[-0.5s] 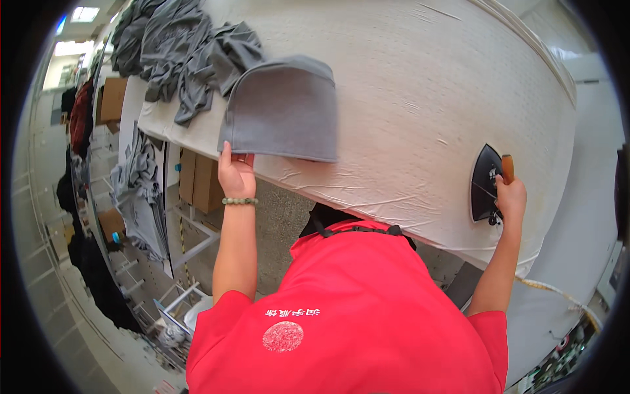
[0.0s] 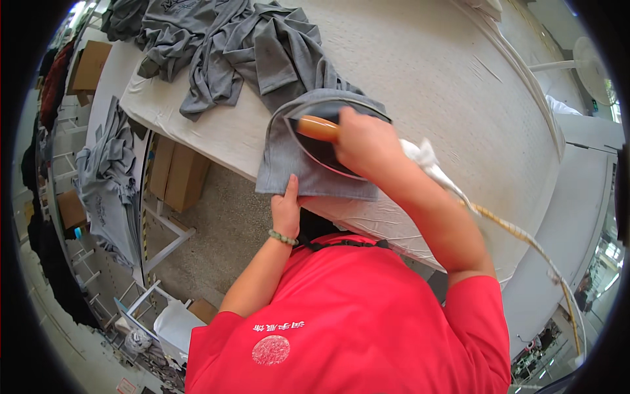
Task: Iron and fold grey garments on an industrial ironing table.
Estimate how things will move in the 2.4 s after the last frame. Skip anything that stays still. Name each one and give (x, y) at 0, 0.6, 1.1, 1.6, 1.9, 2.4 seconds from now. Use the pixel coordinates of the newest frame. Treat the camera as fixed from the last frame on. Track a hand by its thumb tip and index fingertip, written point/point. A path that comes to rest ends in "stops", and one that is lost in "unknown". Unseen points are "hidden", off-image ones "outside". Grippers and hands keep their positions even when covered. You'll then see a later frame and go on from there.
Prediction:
black steam iron with wooden handle: (330, 138) (486, 210) (499, 224) stops
grey hoodie: (303, 100) (304, 90) (344, 108) (484, 202) (412, 160) (359, 67)
left hand: (290, 175)/(295, 172) (344, 157)/(345, 172) unknown
right hand: (351, 137)/(359, 130) (494, 206)/(498, 210) (503, 183)/(526, 172) (527, 211)/(520, 208) (548, 209)/(544, 203) (499, 235)/(502, 224)

